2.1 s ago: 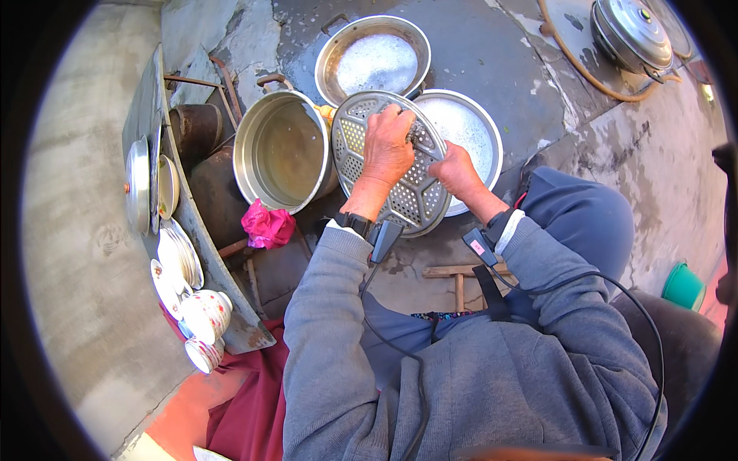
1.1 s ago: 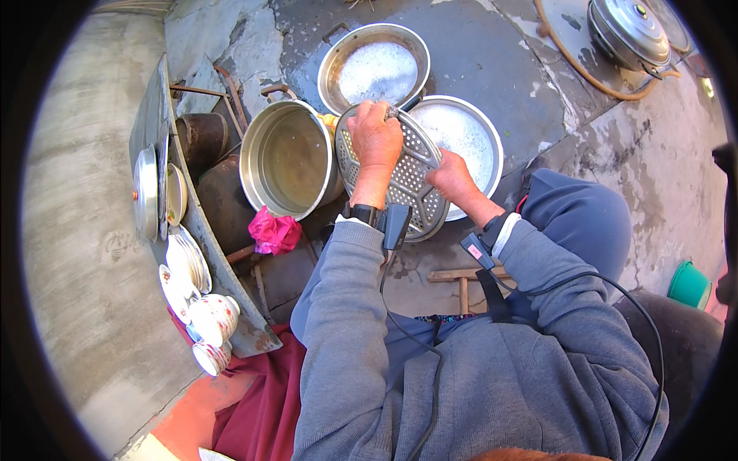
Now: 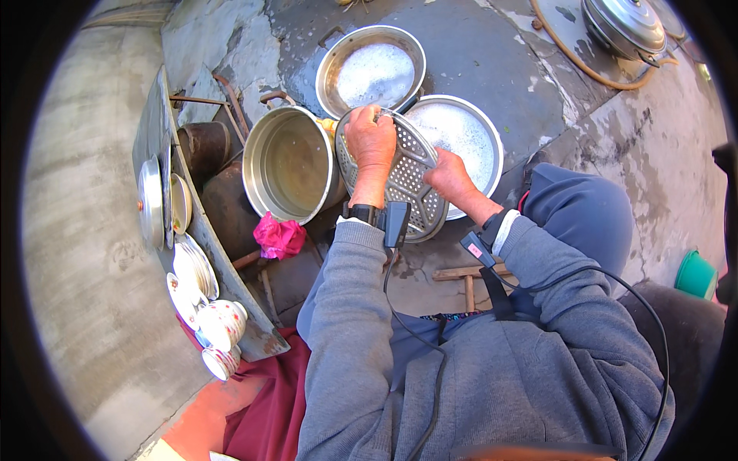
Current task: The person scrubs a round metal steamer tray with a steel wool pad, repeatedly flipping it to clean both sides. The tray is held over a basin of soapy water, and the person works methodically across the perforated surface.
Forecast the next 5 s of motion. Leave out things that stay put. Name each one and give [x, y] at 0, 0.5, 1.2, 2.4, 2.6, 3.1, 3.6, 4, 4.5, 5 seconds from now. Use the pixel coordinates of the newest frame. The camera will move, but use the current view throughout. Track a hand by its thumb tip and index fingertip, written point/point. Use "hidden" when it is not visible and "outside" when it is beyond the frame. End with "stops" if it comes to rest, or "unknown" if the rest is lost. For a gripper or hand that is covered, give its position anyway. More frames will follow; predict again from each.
steel wool pad: [376, 116] [390, 124] hidden hidden hidden hidden hidden [378, 122] [382, 129] [378, 120]
left hand: [383, 116]/[380, 112] [395, 123]/[396, 123] [378, 111]/[378, 117] [385, 115]/[384, 120] [405, 128]/[403, 134] [399, 123]/[396, 129] [390, 122]/[388, 128] [388, 120]/[382, 122] [389, 134]/[383, 121] [387, 123]/[378, 112]

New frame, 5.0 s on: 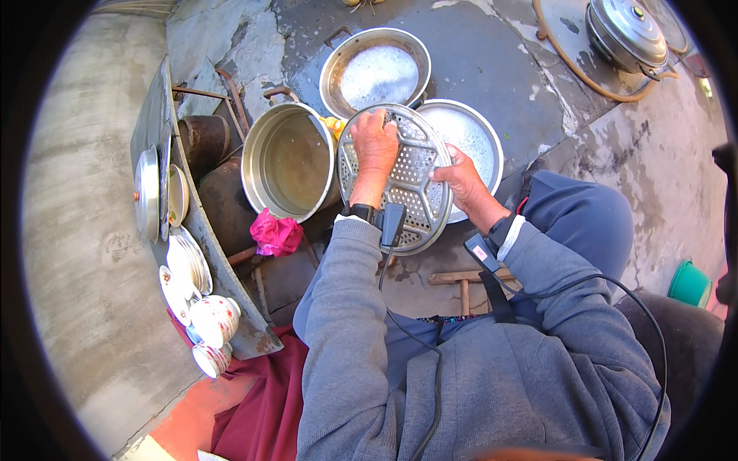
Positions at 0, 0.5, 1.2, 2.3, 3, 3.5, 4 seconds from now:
steel wool pad: [383, 120] [376, 115] [380, 112] [408, 119] hidden hidden hidden
left hand: [391, 124]/[383, 113] [386, 115]/[374, 108] [387, 114]/[380, 105] [409, 120]/[408, 118] [385, 105]/[388, 106] [377, 104]/[377, 105] [390, 109]/[393, 110]
right hand: [433, 175]/[427, 148] [430, 190]/[428, 160] [431, 188]/[428, 163] stops

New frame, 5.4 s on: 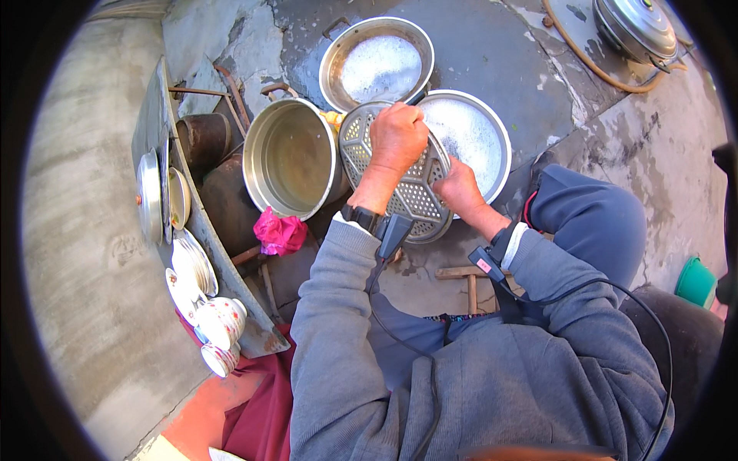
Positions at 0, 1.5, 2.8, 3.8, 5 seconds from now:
steel wool pad: [413, 116] hidden [427, 134] [431, 137] [407, 127]
left hand: [416, 118]/[417, 120] [415, 122]/[415, 123] [425, 130]/[426, 131] [429, 136]/[430, 137] [401, 128]/[402, 131]

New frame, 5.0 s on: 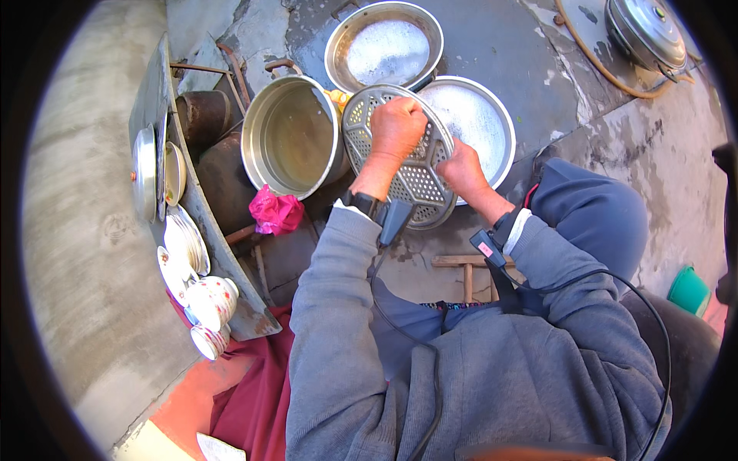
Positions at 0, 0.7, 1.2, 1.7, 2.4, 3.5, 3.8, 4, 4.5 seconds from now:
steel wool pad: [413, 109] [402, 110] [395, 111] [384, 111] [390, 122] [395, 110] [377, 101] [380, 100] [417, 114]
left hand: [407, 110]/[408, 112] [379, 98]/[381, 99] [402, 114]/[404, 115] [389, 114]/[391, 115] [394, 129]/[392, 118] [397, 113]/[398, 109] [388, 102]/[382, 95] [387, 101]/[382, 94] [416, 116]/[418, 110]

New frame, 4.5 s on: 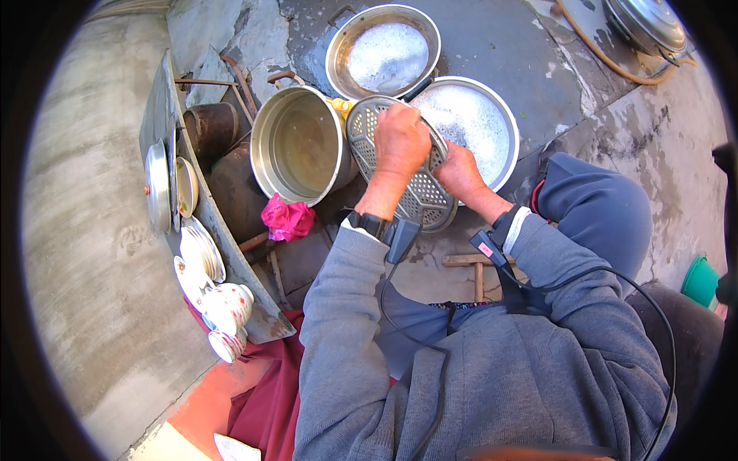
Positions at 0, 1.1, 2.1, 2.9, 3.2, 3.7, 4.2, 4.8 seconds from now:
steel wool pad: [415, 119] [436, 133] [441, 139] hidden hidden hidden hidden hidden
left hand: [415, 121]/[416, 114] [425, 129]/[430, 127] [429, 130]/[432, 130] [427, 121]/[428, 123] [412, 109]/[414, 111] [423, 119]/[425, 120] [417, 99]/[418, 100] [420, 99]/[422, 101]
right hand: [429, 162]/[430, 152] [432, 160]/[434, 152] [430, 160]/[434, 151] [432, 160]/[435, 151] [429, 162]/[433, 153] [434, 162]/[435, 145] [440, 172]/[437, 140] [435, 170]/[432, 145]

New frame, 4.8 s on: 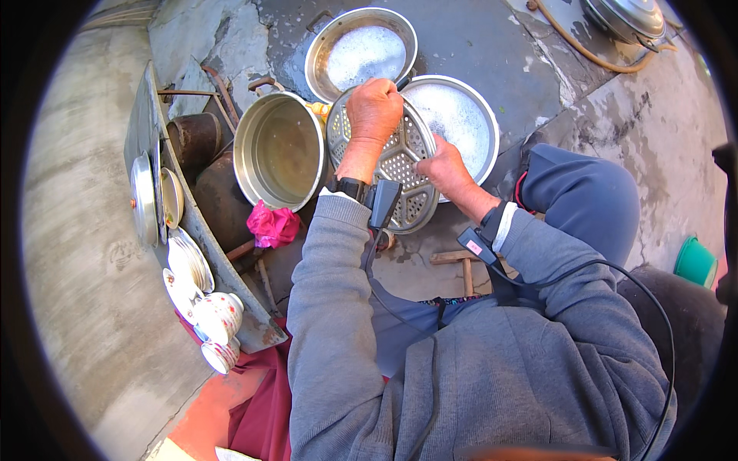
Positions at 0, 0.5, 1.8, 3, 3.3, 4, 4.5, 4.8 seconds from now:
round perforated metal steamer tray: [383, 159] [382, 160] [382, 159] [401, 140] [414, 127] [394, 153] [388, 167] [391, 153]
steel wool pad: hidden hidden hidden [380, 143] [401, 144] [424, 135] [408, 131] [417, 138]
left hand: [398, 97]/[400, 99] [408, 110]/[410, 113] [398, 101]/[399, 103] [382, 149]/[379, 144] [410, 147]/[403, 137] [427, 137]/[426, 127] [416, 137]/[417, 130] [418, 142]/[422, 136]
right hand: [416, 167]/[412, 143] [414, 166]/[411, 146] [417, 166]/[410, 144] [457, 142]/[449, 111] [473, 141]/[465, 108] [452, 170]/[438, 137] [444, 173]/[432, 147] [444, 165]/[432, 142]

